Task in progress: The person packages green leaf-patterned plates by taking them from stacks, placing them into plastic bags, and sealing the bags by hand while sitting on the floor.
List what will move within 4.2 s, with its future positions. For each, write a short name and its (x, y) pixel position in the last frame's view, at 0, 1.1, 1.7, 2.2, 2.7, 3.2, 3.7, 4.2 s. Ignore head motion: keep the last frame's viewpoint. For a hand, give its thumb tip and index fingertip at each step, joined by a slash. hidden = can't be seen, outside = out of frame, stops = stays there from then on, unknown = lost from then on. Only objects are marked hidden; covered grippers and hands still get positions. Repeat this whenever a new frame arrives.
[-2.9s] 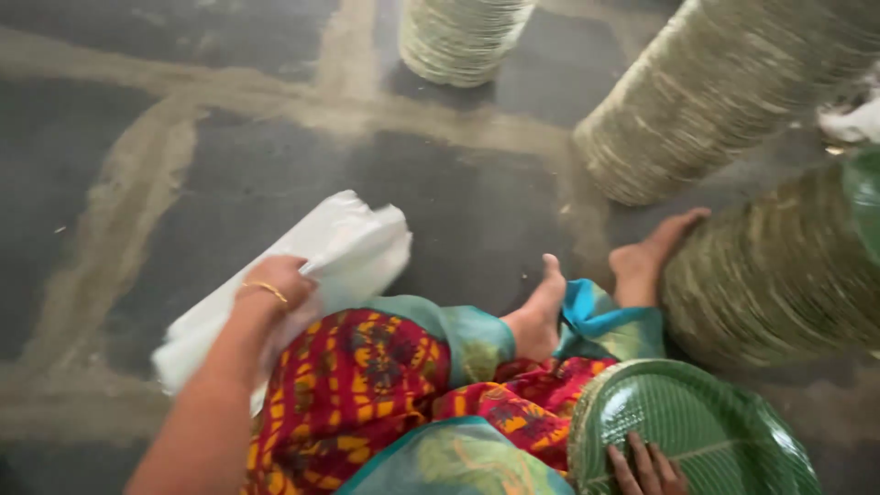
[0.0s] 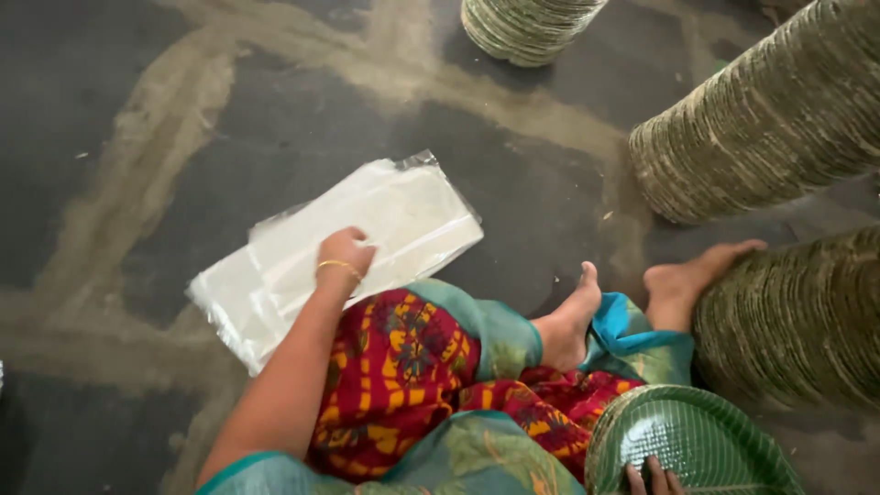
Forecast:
clear plastic bag: (360, 247) (474, 383) (532, 371) (511, 318) (532, 340) (470, 333) (520, 280) (605, 329)
stack of green leaf-patterned plates: (681, 447) outside outside outside outside outside outside (654, 487)
left hand: (366, 249)/(356, 235) (527, 470)/(515, 446) (526, 406)/(518, 399) (538, 225)/(533, 220) (540, 346)/(534, 338) (528, 184)/(513, 192) (478, 259)/(497, 249) (550, 395)/(590, 390)
right hand: (617, 480)/(613, 464) (567, 458)/(570, 405) (567, 452)/(582, 418) (507, 435)/(510, 422) (608, 349)/(627, 322) (496, 435)/(494, 425) (637, 286)/(638, 290) (708, 387)/(705, 374)

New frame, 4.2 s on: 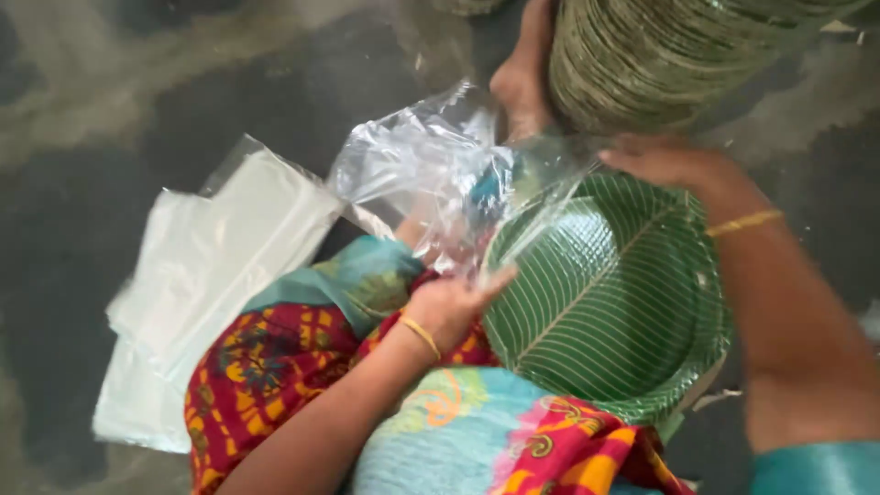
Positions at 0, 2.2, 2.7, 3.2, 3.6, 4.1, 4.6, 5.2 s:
clear plastic bag: (474, 186) outside hidden hidden hidden hidden hidden hidden
stack of green leaf-patterned plates: (605, 289) outside hidden hidden hidden hidden hidden hidden
bunch of green leaf-patterned plates: hidden outside outside outside (471, 286) (456, 310) (463, 329) (38, 310)
right hand: (605, 163)/(606, 147) outside outside outside (523, 360)/(514, 330) (481, 318)/(456, 308) (483, 311)/(454, 299) (466, 382)/(455, 372)

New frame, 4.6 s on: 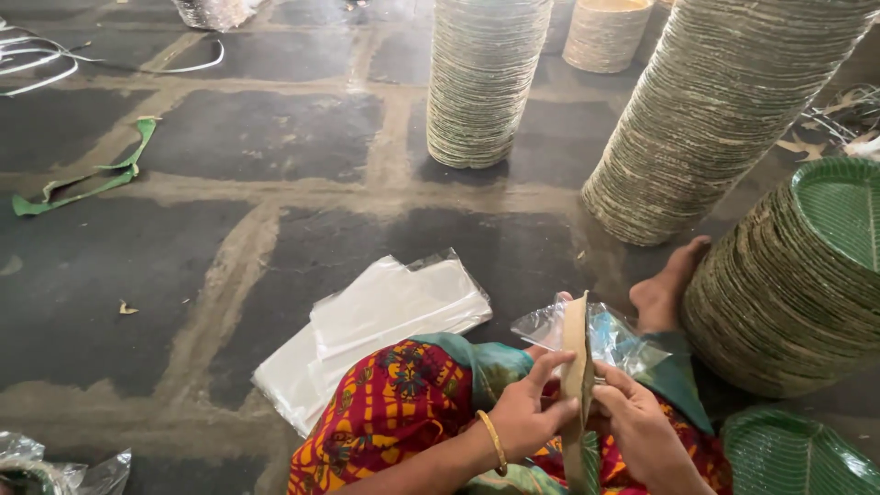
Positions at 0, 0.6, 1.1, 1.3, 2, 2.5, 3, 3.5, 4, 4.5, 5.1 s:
bunch of green leaf-patterned plates: (577, 392) (331, 262) (460, 388) (483, 346) (664, 410) (653, 412) (710, 452) (694, 447) (695, 439) (684, 437) (729, 468)
small pile of green leaf-patterned plates: (797, 461) (797, 461) (797, 461) outside (737, 443) (735, 451) outside outside stops
a few green leaf-patterned plates: (846, 213) (846, 213) hidden hidden hidden hidden hidden outside outside (726, 312) (764, 423)
left hand: (576, 409)/(573, 355) (406, 393)/(411, 384) (383, 392)/(384, 332) (406, 372)/(410, 316) (659, 459)/(661, 397) (651, 468)/(652, 403) (595, 438)/(609, 389) (586, 434)/(596, 387) (587, 437)/(599, 390) (604, 437)/(607, 388) (650, 469)/(639, 429)
right hand: (598, 386)/(576, 373) (569, 427)/(563, 415) (717, 472)/(716, 472) outside outside/(694, 494) (674, 479)/(650, 467) outside outside outside outside/(660, 484) (660, 433)/(679, 403)

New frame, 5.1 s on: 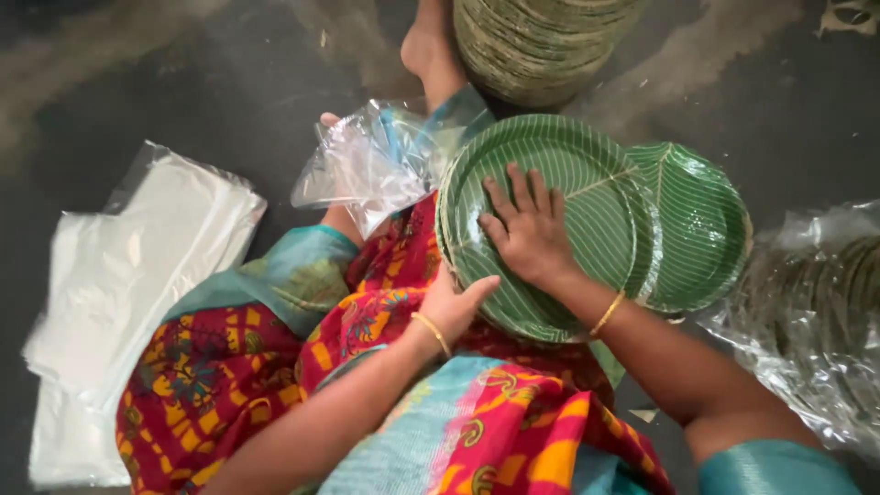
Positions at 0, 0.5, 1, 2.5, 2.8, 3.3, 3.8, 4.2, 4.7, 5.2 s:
clear plastic bag: (374, 162) (374, 162) (374, 162) (238, 257) (131, 230) (156, 213) (219, 273) (226, 353) (198, 402) (222, 412)
bunch of green leaf-patterned plates: (547, 227) (550, 237) (549, 246) (540, 257) (539, 255) (539, 251) (526, 247) stops
a few green leaf-patterned plates: (550, 224) (552, 232) (553, 244) hidden hidden hidden hidden hidden hidden hidden
left hand: (488, 269)/(468, 231) (483, 259)/(469, 233) (487, 268)/(471, 239) (111, 287)/(77, 282) (266, 288)/(244, 266) (252, 249)/(218, 227) (286, 349)/(291, 331) (297, 423)/(253, 363) (323, 412)/(312, 397) (301, 402)/(299, 386)
right hand: (483, 228)/(488, 185) (485, 233)/(494, 189) (489, 248)/(503, 201) (485, 323)/(484, 260) (485, 319)/(484, 257) (485, 314)/(481, 253) (416, 306)/(398, 249) (343, 312)/(343, 308) (341, 398)/(303, 357) (344, 390)/(322, 363)

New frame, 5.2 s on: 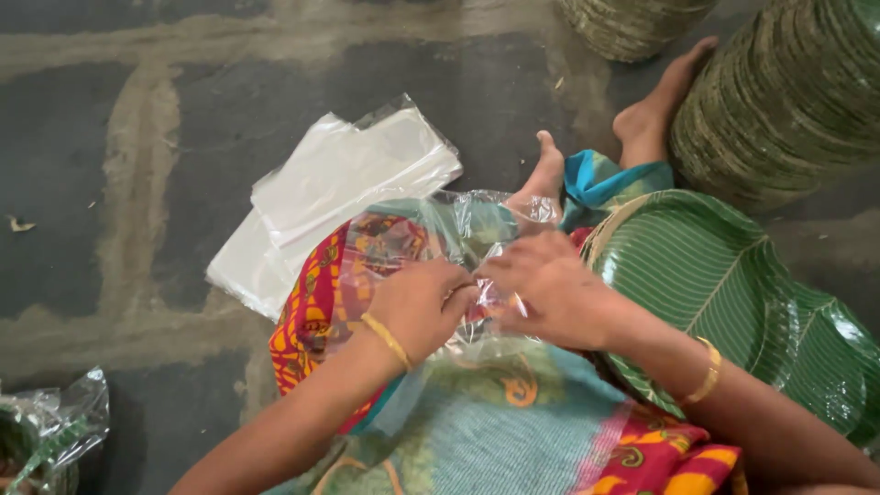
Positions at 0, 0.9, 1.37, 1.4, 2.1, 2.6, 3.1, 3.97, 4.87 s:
clear plastic bag: (454, 261) (447, 249) (410, 240) (411, 237) (475, 199) (578, 163) (613, 232) (570, 267) outside
bunch of green leaf-patterned plates: (687, 296) (687, 296) (687, 296) (687, 296) (687, 296) (687, 296) (605, 265) (610, 274) outside
left hand: (473, 299)/(470, 290) (461, 286)/(454, 286) (444, 272)/(440, 261) (441, 266)/(438, 257) (424, 182)/(422, 162) (507, 189)/(525, 151) (484, 288)/(504, 273) unknown
right hand: (501, 312)/(494, 283) (515, 280)/(510, 266) (463, 279)/(458, 254) (465, 280)/(458, 259) (503, 178)/(507, 160) (670, 186)/(680, 155) (706, 314)/(728, 290) (659, 396)/(677, 350) outside

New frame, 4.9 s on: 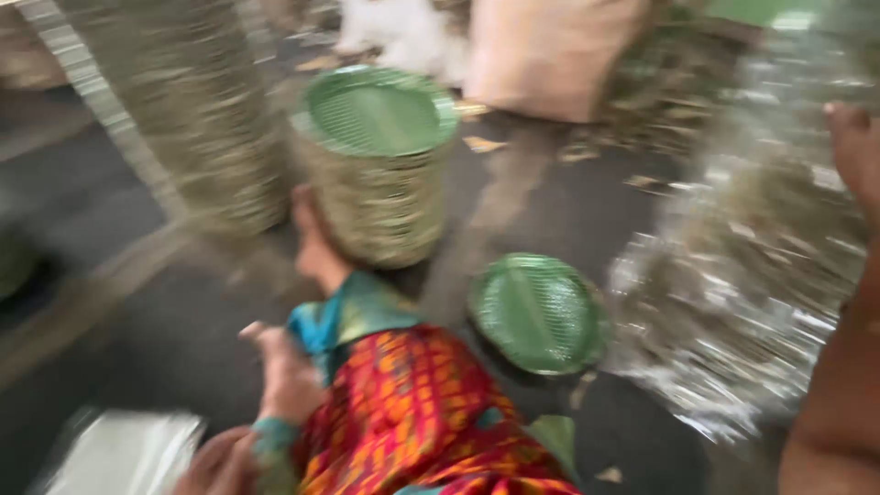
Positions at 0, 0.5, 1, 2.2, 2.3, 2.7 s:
small pile of green leaf-patterned plates: (538, 313) (538, 313) (538, 313) (538, 313) (539, 324) (485, 313)
bunch of green leaf-patterned plates: (377, 113) (384, 119) (295, 296) outside outside (274, 445)
left hand: (286, 425)/(295, 420) outside/(296, 487) (298, 466)/(273, 430) outside outside outside
right hand: (773, 110)/(787, 121) (382, 161)/(383, 156) (314, 368)/(326, 364) (447, 365)/(445, 359) (496, 359)/(502, 357) (495, 327)/(500, 327)

